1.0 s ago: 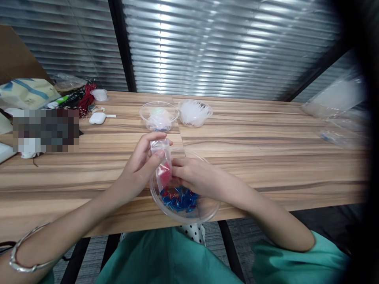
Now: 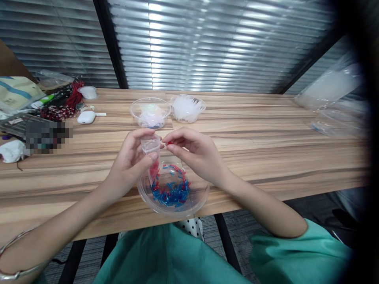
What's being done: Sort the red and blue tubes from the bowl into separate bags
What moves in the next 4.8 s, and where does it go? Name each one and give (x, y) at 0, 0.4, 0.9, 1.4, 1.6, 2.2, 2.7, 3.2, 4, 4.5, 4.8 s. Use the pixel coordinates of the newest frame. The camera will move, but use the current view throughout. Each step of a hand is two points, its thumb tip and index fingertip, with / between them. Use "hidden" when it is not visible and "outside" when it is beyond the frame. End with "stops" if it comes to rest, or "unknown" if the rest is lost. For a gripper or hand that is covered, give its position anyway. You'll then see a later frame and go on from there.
small clear zip bag of red tubes: (152, 158) (157, 164) (157, 165) (158, 165) (158, 165) (156, 163) (147, 159) (148, 159) stops
pinch of small red tubes: (168, 144) (166, 150) (165, 154) (162, 154) (162, 153) hidden hidden hidden hidden hidden hidden
left hand: (159, 154)/(156, 134) (164, 175)/(162, 140) (163, 175)/(163, 142) (163, 174)/(165, 143) (164, 173)/(167, 145) (160, 163)/(162, 137) (151, 154)/(149, 129) (153, 154)/(154, 133) (155, 155)/(157, 135) stops
right hand: (169, 147)/(163, 144) (165, 155)/(166, 150) (164, 157)/(167, 155) (164, 155)/(159, 155) (164, 154)/(158, 152) (173, 147)/(161, 145) (165, 174)/(155, 181) (163, 175)/(155, 177) (164, 172)/(156, 176) (165, 171)/(159, 176) (169, 170)/(165, 175)

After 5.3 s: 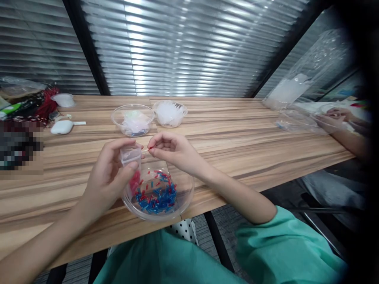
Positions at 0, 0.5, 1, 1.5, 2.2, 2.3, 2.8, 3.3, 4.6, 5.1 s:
small clear zip bag of red tubes: (132, 168) (141, 179) (141, 179) (141, 178) (142, 177) (143, 177) (147, 181) (147, 182) (142, 176) (132, 170)
pinch of small red tubes: (150, 148) (146, 153) (145, 160) (144, 165) hidden hidden hidden hidden hidden hidden
left hand: (137, 163)/(134, 142) (139, 176)/(141, 143) (142, 176)/(144, 144) (145, 179)/(146, 146) (149, 179)/(147, 147) (150, 180)/(148, 148) (152, 183)/(155, 151) (153, 184)/(155, 152) (150, 182)/(144, 141) (146, 173)/(124, 138)
right hand: (150, 152)/(150, 149) (147, 157)/(145, 153) (147, 160)/(147, 159) (148, 163)/(144, 165) (166, 172)/(161, 180) (167, 180)/(158, 186) (164, 182)/(162, 187) (165, 180)/(167, 187) (155, 162)/(141, 164) (158, 176)/(149, 179)

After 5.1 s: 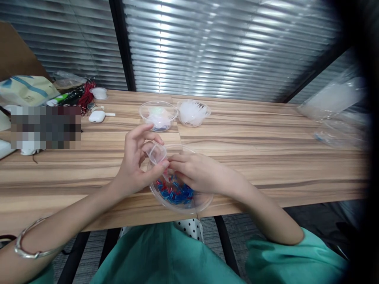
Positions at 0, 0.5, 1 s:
right hand: (177, 171)/(168, 173) (173, 182)/(168, 182) (173, 168)/(170, 169)

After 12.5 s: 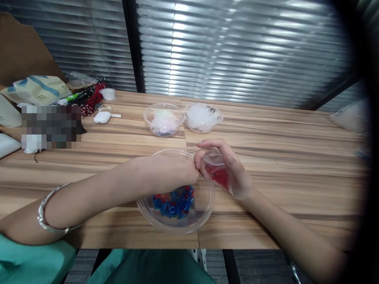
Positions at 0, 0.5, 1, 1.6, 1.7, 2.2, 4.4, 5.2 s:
small clear zip bag of red tubes: (217, 169) (218, 170) (218, 159) (219, 163) (219, 163) (209, 166) (208, 175) (211, 175)
clear plastic bowl of red and blue tubes: (175, 194) (175, 194) (175, 194) (175, 194) (175, 194) (175, 194) (165, 174) (163, 193)
pinch of small red tubes: hidden hidden hidden (215, 164) (214, 164) (207, 165) hidden hidden
right hand: (223, 153)/(201, 147) (223, 156)/(200, 148) (203, 164)/(201, 140) (210, 178)/(204, 138) (214, 179)/(204, 139) (193, 178)/(203, 137) (198, 165)/(189, 156) (202, 173)/(193, 154)

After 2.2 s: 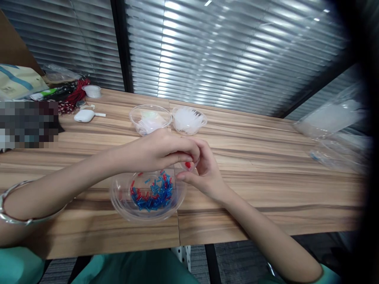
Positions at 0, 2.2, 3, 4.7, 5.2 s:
small clear zip bag of red tubes: (189, 166) (189, 175) (191, 174) (189, 179) (189, 178)
clear plastic bowl of red and blue tubes: (149, 188) (150, 175) (146, 193) stops
left hand: (189, 157)/(195, 165) (144, 175)/(152, 171) (150, 173)/(151, 176) (147, 181)/(146, 193) (150, 180)/(148, 188)
right hand: (174, 178)/(185, 139) (180, 165)/(172, 156) (183, 173)/(175, 154) (181, 175)/(169, 164) (182, 175)/(172, 160)

